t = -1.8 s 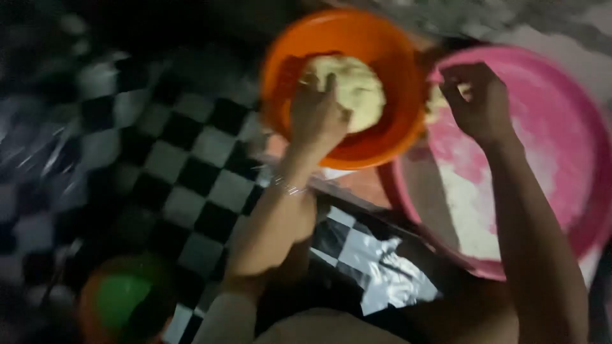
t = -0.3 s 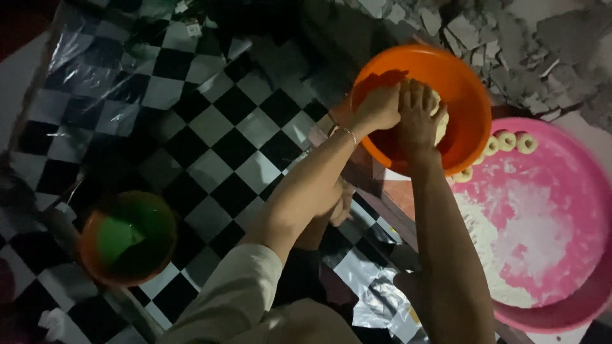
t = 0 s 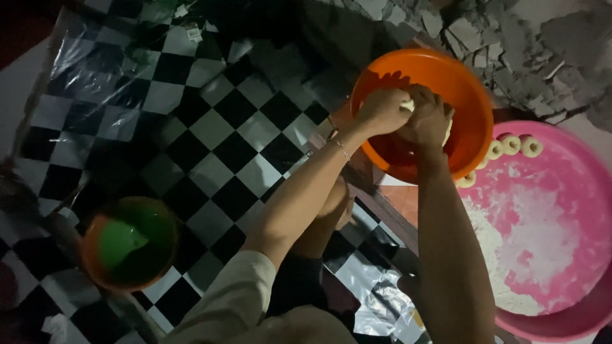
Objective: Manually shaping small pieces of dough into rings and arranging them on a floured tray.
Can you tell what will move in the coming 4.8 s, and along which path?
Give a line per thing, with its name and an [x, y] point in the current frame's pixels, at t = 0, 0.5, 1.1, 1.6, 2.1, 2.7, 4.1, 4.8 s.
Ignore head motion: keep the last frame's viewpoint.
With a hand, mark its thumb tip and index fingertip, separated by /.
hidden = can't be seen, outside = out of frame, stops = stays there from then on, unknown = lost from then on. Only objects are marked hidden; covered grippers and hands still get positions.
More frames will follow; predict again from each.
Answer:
small piece of dough: [407, 105] [398, 103] [418, 103] [406, 101] [406, 91] [420, 106] hidden hidden
left hand: [405, 104]/[399, 113] [400, 111]/[396, 87] [405, 109]/[424, 89] [405, 108]/[411, 95] [407, 101]/[412, 91] [413, 104]/[418, 95] [501, 192]/[511, 206] [501, 277]/[524, 312]
right hand: [395, 117]/[405, 93] [398, 126]/[404, 93] [402, 108]/[415, 83] [402, 105]/[416, 80] [398, 98]/[410, 81] [398, 119]/[412, 75] [562, 235]/[530, 223] outside

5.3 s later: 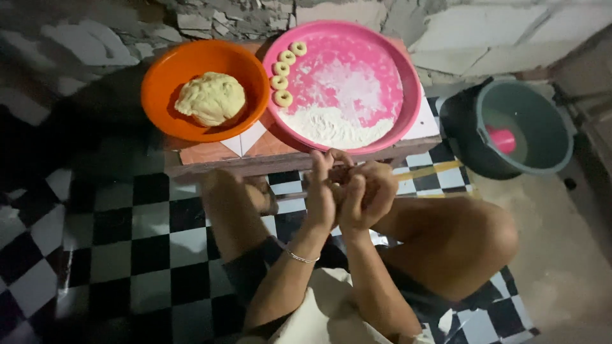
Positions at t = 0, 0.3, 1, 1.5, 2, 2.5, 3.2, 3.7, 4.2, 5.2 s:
small piece of dough: hidden [342, 207] [327, 188] [341, 156] [346, 164] [336, 195] hidden hidden hidden hidden
left hand: [309, 152]/[348, 160] [299, 164]/[339, 153] [292, 156]/[331, 144] [335, 131]/[353, 127] [326, 138]/[354, 144] [317, 158]/[341, 159] [310, 142]/[321, 146] [294, 132]/[328, 133] [312, 133]/[338, 140] [262, 138]/[298, 134]
right hand: [357, 176]/[364, 176] [391, 199]/[357, 194] [364, 157]/[344, 165] [370, 120]/[357, 133] [371, 125]/[366, 125] [368, 162]/[352, 170] [344, 145]/[330, 148] [406, 167]/[410, 165] [393, 153]/[397, 150] [311, 143]/[311, 151]

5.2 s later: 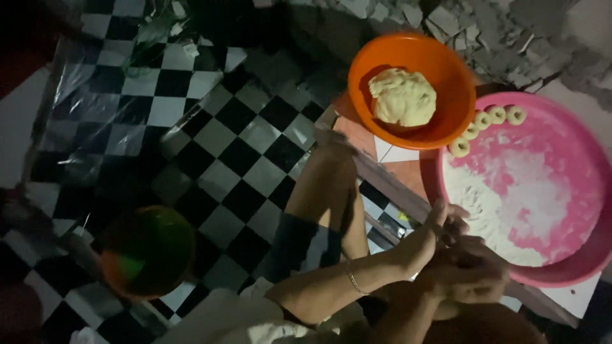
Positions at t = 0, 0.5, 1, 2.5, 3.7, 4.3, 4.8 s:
small piece of dough: hidden hidden hidden [434, 247] [433, 262] stops
left hand: [434, 197]/[467, 215] [460, 203]/[470, 226] [446, 200]/[476, 211] [417, 200]/[438, 214] [416, 205]/[449, 209] [400, 197]/[444, 212] [399, 200]/[444, 217]
right hand: [473, 238]/[465, 243] [497, 240]/[495, 230] [517, 234]/[499, 222] [484, 240]/[473, 216] [502, 260]/[465, 240] [463, 259]/[450, 253] [505, 269]/[478, 239]

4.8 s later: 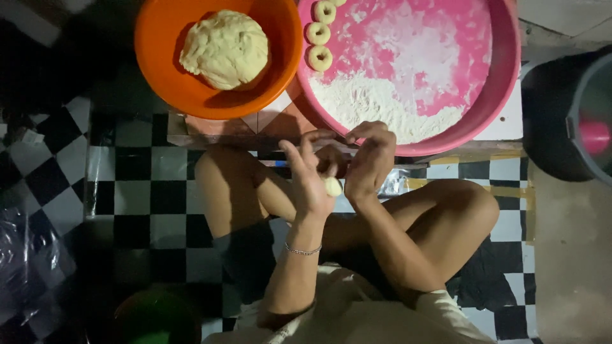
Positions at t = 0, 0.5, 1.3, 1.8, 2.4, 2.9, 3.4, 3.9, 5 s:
small piece of dough: [332, 186] [332, 184] [339, 187] [335, 190] [333, 191] [332, 192] [338, 192] hidden [337, 205]
left hand: [276, 148]/[328, 131] [293, 144]/[335, 126] [304, 141]/[325, 119] [283, 150]/[313, 123] [275, 150]/[312, 122] [283, 152]/[321, 136] [299, 145]/[319, 117] [280, 139]/[326, 127] [291, 165]/[332, 154]
right hand: [384, 149]/[355, 136] [383, 146]/[351, 144] [351, 135]/[366, 121] [401, 155]/[348, 150] [373, 163]/[336, 161] [365, 150]/[351, 141] [375, 142]/[360, 138] [357, 164]/[327, 167] [365, 173]/[352, 156]

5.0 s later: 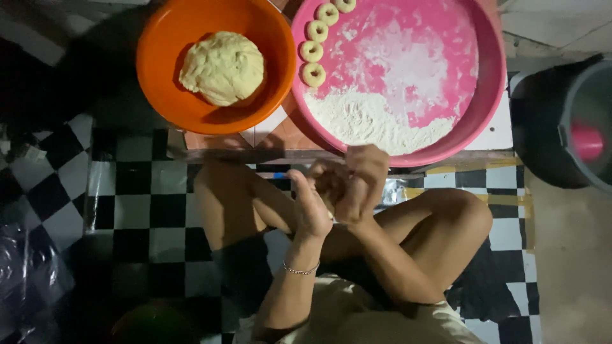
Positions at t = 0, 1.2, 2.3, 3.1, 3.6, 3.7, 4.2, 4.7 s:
small piece of dough: [331, 212] [339, 201] [325, 194] [329, 194] [329, 197] [328, 201] [334, 194] [325, 194]
left hand: [285, 174]/[327, 162] [293, 155]/[327, 137] [282, 157]/[325, 159] [283, 157]/[312, 144] [291, 161]/[324, 144] [284, 164]/[317, 144] [289, 163]/[317, 134] [269, 163]/[313, 150]
right hand: [355, 181]/[344, 164] [401, 175]/[349, 178] [382, 216]/[346, 182] [387, 192]/[350, 163] [368, 153]/[370, 143] [375, 168]/[363, 149] [390, 153]/[369, 135] [375, 178]/[358, 150]

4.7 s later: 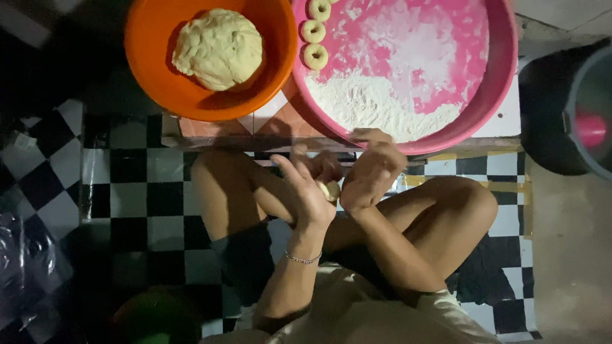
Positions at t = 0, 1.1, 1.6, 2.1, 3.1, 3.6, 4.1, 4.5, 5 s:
small piece of dough: [330, 190] [336, 190] [331, 192] [333, 198] [337, 200] [339, 200] [343, 196] [342, 202] [340, 210]
left hand: [271, 157]/[316, 143] [280, 150]/[323, 128] [285, 162]/[309, 145] [291, 149]/[329, 147] [278, 149]/[318, 132] [297, 142]/[335, 155] [304, 150]/[329, 130] [277, 139]/[322, 150] [293, 150]/[340, 147]
right hand: [383, 175]/[366, 145] [378, 139]/[348, 154] [390, 173]/[345, 161] [365, 160]/[349, 144] [374, 177]/[336, 182] [385, 156]/[362, 149] [401, 162]/[358, 152] [364, 196]/[339, 179] [370, 174]/[352, 169]

